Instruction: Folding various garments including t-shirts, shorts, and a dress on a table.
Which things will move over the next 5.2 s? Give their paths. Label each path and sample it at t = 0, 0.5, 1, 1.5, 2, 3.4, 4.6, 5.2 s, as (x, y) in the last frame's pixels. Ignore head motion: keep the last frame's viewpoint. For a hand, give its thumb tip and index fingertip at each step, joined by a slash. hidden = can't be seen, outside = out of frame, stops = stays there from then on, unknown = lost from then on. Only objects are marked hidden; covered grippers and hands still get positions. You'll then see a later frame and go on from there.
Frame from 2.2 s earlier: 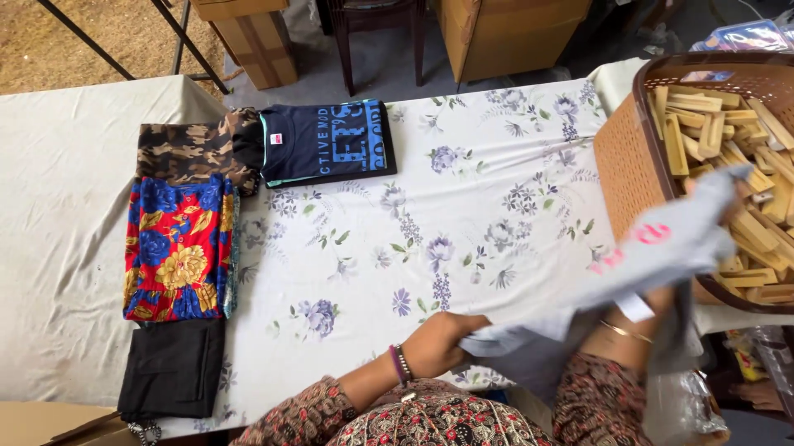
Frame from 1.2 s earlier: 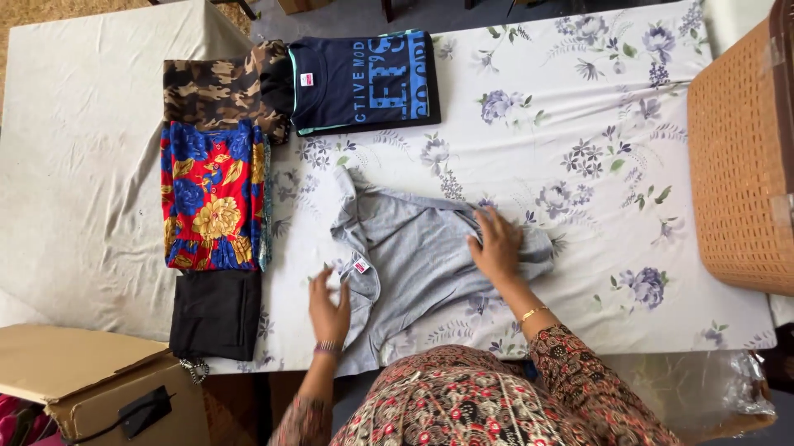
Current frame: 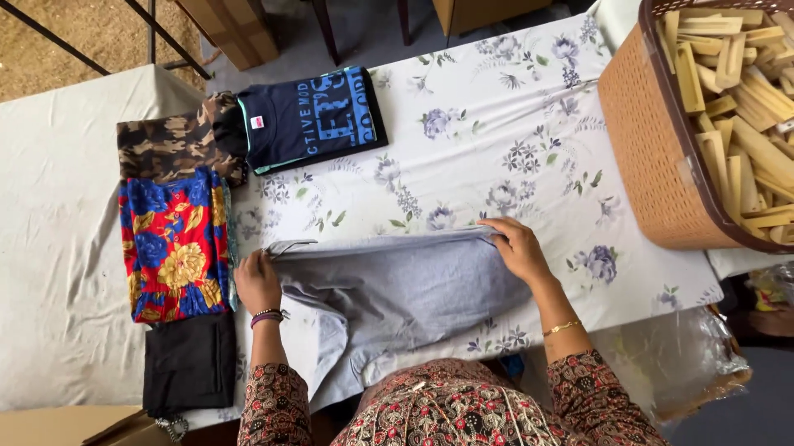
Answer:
grey t-shirt with pink lettering: (391, 291) (402, 269) (389, 247) (393, 249) (391, 247) (403, 269) (406, 292) (394, 290)
left hand: (265, 253)/(262, 253) (286, 225)/(272, 226) (283, 203)/(271, 203) (301, 197)/(282, 198) (271, 182)/(271, 184) (307, 391)/(287, 367) (272, 316)/(269, 315) (256, 252)/(251, 257)
right hand: (493, 236)/(483, 220) (497, 193)/(496, 185) (475, 171)/(481, 161) (455, 188)/(458, 169) (457, 192)/(461, 171) (539, 289)/(545, 288) (462, 310)/(468, 283) (454, 283)/(459, 256)

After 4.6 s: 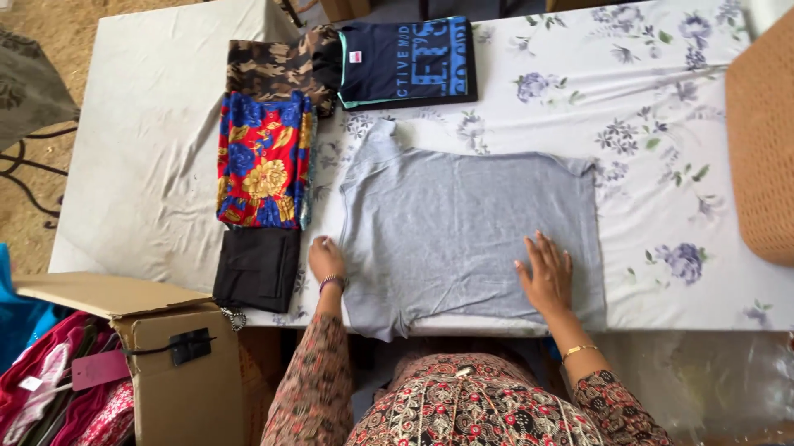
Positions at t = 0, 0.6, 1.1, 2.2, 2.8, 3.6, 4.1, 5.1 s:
grey t-shirt with pink lettering: (462, 238) (449, 236) (448, 228) (447, 252) (447, 254) (459, 254) (454, 247) (454, 235)
left hand: (329, 239)/(326, 239) (322, 180)/(317, 184) (332, 162)/(324, 155) (335, 196)/(337, 192) (321, 222)/(324, 212) (371, 211)/(351, 187) (352, 328)/(321, 318) (337, 217)/(340, 211)
right hand: (517, 263)/(528, 237) (513, 235)/(523, 211) (537, 175)/(554, 155) (552, 170)/(559, 158) (571, 207)/(577, 199) (537, 217)/(556, 189) (553, 316)/(552, 292) (569, 230)/(575, 221)

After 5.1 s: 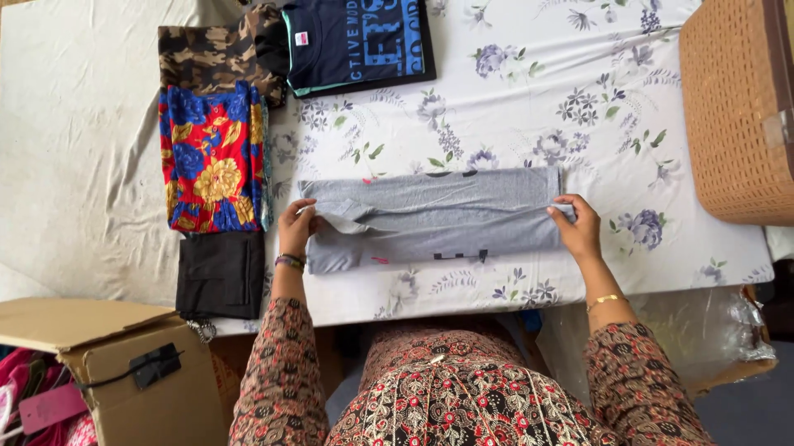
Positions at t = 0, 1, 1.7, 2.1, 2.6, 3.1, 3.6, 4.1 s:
grey t-shirt with pink lettering: (434, 221) (433, 212) (377, 218) (368, 228) (364, 218) stops
left hand: (312, 208)/(315, 201) (316, 226)/(300, 225) (417, 207)/(423, 204) (327, 227)/(330, 219) (322, 216)/(300, 192) (322, 223)/(309, 198) (336, 217)/(325, 189) (325, 272)/(317, 235)
right hand: (549, 209)/(555, 200) (544, 202)/(564, 205) (433, 231)/(452, 171) (447, 222)/(462, 176) (406, 270)/(401, 236) (371, 225)/(377, 187) (394, 200)/(405, 166) (421, 254)/(415, 240)

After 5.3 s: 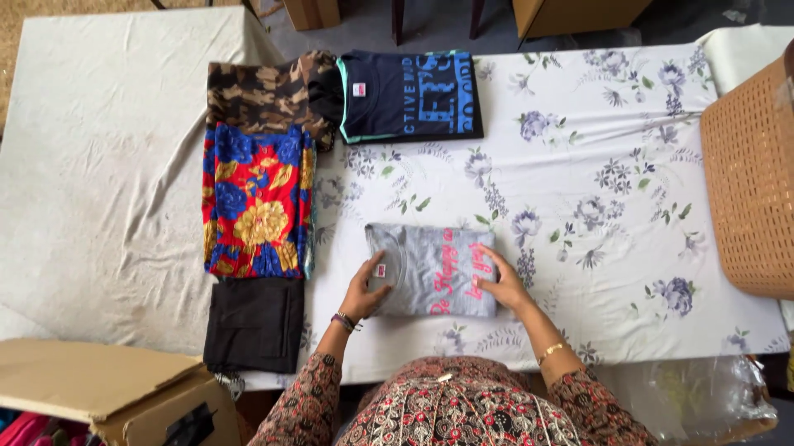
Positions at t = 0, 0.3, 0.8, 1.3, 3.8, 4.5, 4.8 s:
grey t-shirt with pink lettering: (431, 270) (437, 222) (414, 81) (404, 109) stops
left hand: (390, 287)/(383, 250) (390, 239)/(383, 198) (369, 112)/(358, 74) (401, 180)/(390, 152) (104, 429)/(98, 441) outside (69, 445)/outside
right hand: (473, 281)/(481, 244) (476, 231)/(488, 188) (452, 99)/(467, 55) (452, 178)/(461, 147) unknown

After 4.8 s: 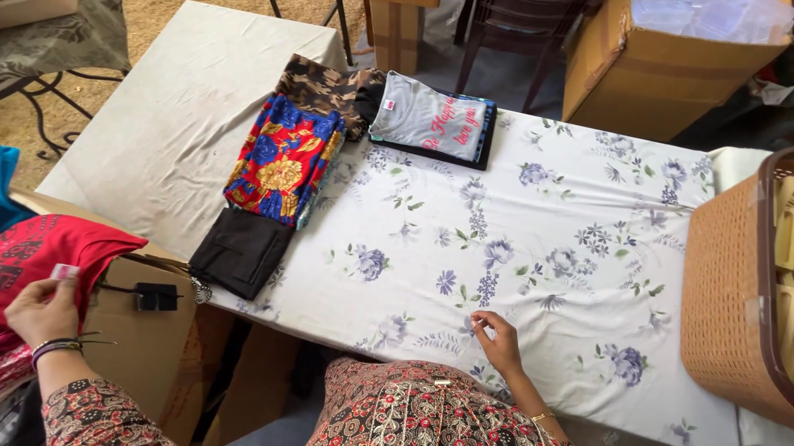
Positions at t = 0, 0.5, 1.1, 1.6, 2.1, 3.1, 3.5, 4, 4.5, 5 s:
red t-shirt with dark print: (56, 263) (108, 257) (412, 283) (535, 314) (567, 299) (615, 306) (430, 270) (423, 266) (439, 278) (457, 256)
left hand: (73, 281)/(66, 286) (207, 227)/(208, 223) (515, 240)/(518, 246) (526, 239)/(534, 236) (630, 265)/(634, 250) (463, 305)/(472, 297) (330, 349)/(338, 334) (354, 239)/(345, 228) (389, 204)/(370, 191) (357, 160)/(360, 160)
right hand: (474, 324)/(472, 315) (457, 310)/(455, 300) (482, 299)/(496, 267) (639, 323)/(616, 319) (591, 324)/(592, 311) (617, 250)/(632, 233) (431, 197)/(441, 165) (491, 285)/(492, 267) (535, 277)/(534, 274) (600, 269)/(600, 262)

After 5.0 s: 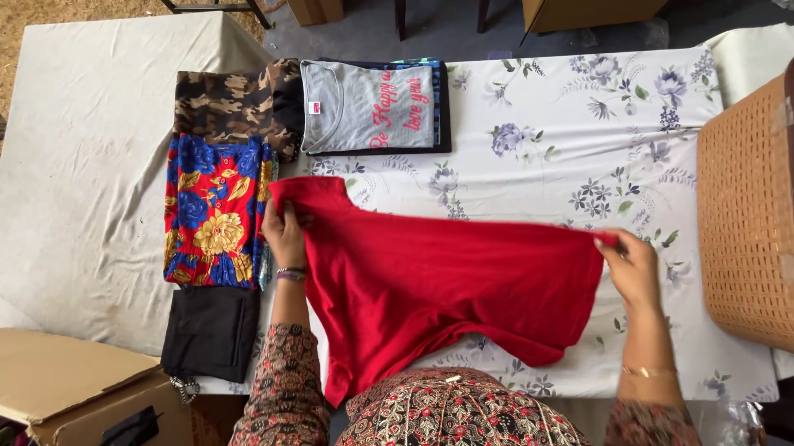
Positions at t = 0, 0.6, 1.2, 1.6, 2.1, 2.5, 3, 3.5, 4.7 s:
red t-shirt with dark print: (434, 282) (430, 267) (435, 268) (435, 268) (428, 266) (425, 275) (430, 276) (421, 272) (429, 250)
left hand: (288, 200)/(292, 197) (328, 187)/(311, 170) (365, 215)/(349, 192) (409, 231)/(397, 200) (499, 275)/(504, 240) (516, 279)/(518, 244) (424, 363)/(421, 327) (308, 379)/(290, 382) (297, 294)/(282, 298)
right hand: (596, 243)/(594, 234) (551, 200)/(560, 191) (516, 207)/(538, 181) (522, 216)/(542, 186) (540, 368)/(545, 350) (559, 377)/(560, 369) (496, 310)/(496, 282) (506, 380)/(499, 342) (556, 284)/(566, 270)

